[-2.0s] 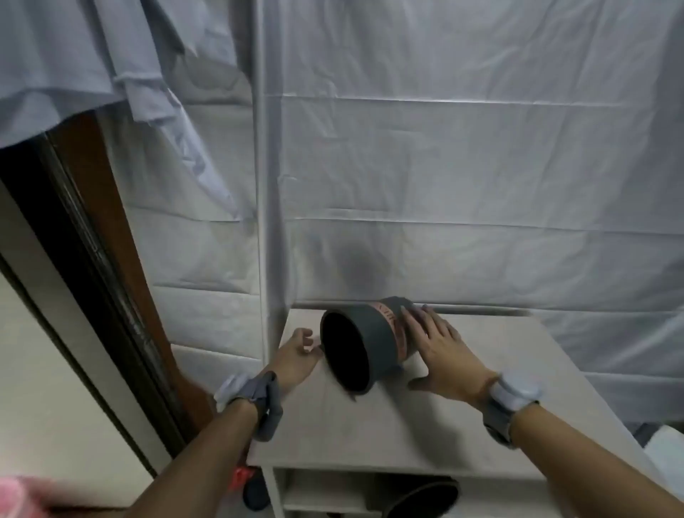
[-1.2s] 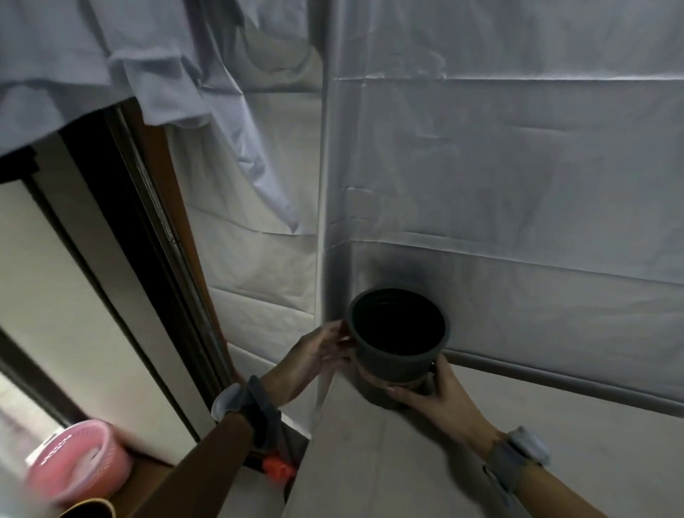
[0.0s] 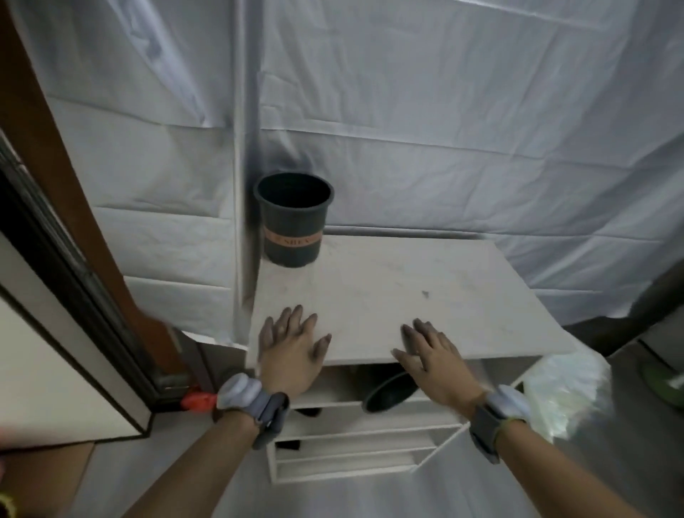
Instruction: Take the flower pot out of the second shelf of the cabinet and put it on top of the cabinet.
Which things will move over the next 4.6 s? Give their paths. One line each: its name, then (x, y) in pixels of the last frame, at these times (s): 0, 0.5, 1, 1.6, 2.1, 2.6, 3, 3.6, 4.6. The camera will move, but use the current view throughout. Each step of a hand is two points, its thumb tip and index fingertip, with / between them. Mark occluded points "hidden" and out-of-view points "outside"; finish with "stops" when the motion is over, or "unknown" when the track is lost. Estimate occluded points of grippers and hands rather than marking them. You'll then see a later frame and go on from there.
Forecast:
dark green flower pot with orange band: (387, 389) (387, 389) (387, 389) (387, 389) (363, 398) (335, 385) (316, 382) (340, 367) (474, 329)
dark green flower pot with orange band: hidden hidden hidden (405, 390) (405, 390) (390, 337) (406, 391) (411, 392) (644, 368)
left hand: (327, 336)/(313, 317) (344, 353)/(323, 335) (342, 347)/(323, 340) (345, 373)/(329, 348) (366, 429)/(346, 398) (365, 421)/(356, 390) (364, 400)/(333, 372) (352, 404)/(352, 388) (509, 394)/(504, 383)
right hand: (399, 352)/(405, 321) (404, 355)/(417, 336) (415, 358)/(416, 338) (435, 392)/(443, 374) (384, 383)/(382, 376) (393, 333)/(433, 314) (382, 382)/(388, 373) (381, 401)/(386, 401) (580, 423)/(602, 419)

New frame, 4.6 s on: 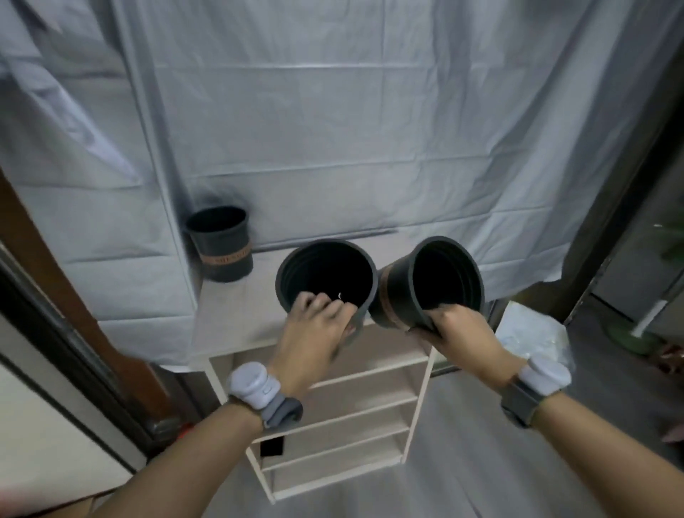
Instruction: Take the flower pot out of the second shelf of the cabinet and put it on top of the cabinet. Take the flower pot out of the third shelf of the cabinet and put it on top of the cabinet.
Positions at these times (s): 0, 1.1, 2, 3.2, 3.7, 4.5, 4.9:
dark green flower pot with orange band: (326, 286) (292, 244) (283, 236) stops
dark green flower pot with orange band: (430, 286) (352, 237) (342, 225) (342, 232) stops
left hand: (350, 323)/(346, 317) (318, 260)/(265, 241) (310, 253)/(266, 244) (302, 329)/(295, 317) (300, 396)/(290, 373) (294, 392)/(282, 382) (289, 411)/(279, 403)
right hand: (416, 338)/(426, 331) (340, 263)/(366, 227) (338, 244)/(351, 226) (327, 317)/(351, 310) (349, 349)/(357, 324) (331, 380)/(335, 369) (334, 383)/(335, 372)

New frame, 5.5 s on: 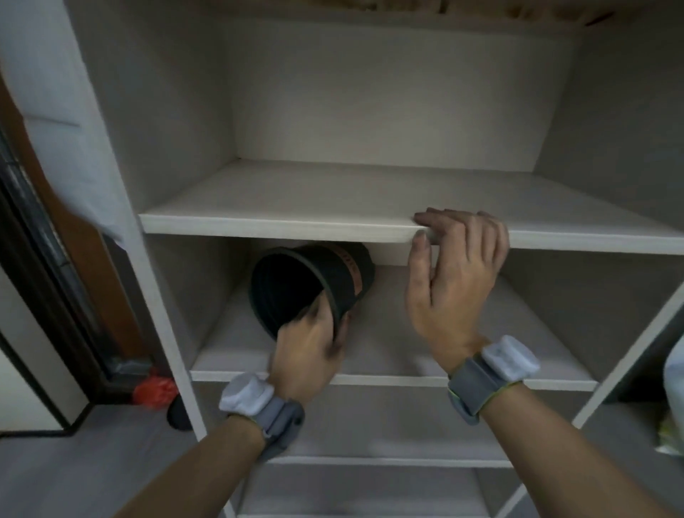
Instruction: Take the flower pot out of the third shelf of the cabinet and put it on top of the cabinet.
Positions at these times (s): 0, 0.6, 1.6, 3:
dark green flower pot with orange band: (310, 286) (344, 301) hidden outside
left hand: (345, 309)/(329, 295) (346, 440)/(359, 408) unknown
right hand: (431, 231)/(426, 218) (434, 232)/(427, 235) unknown

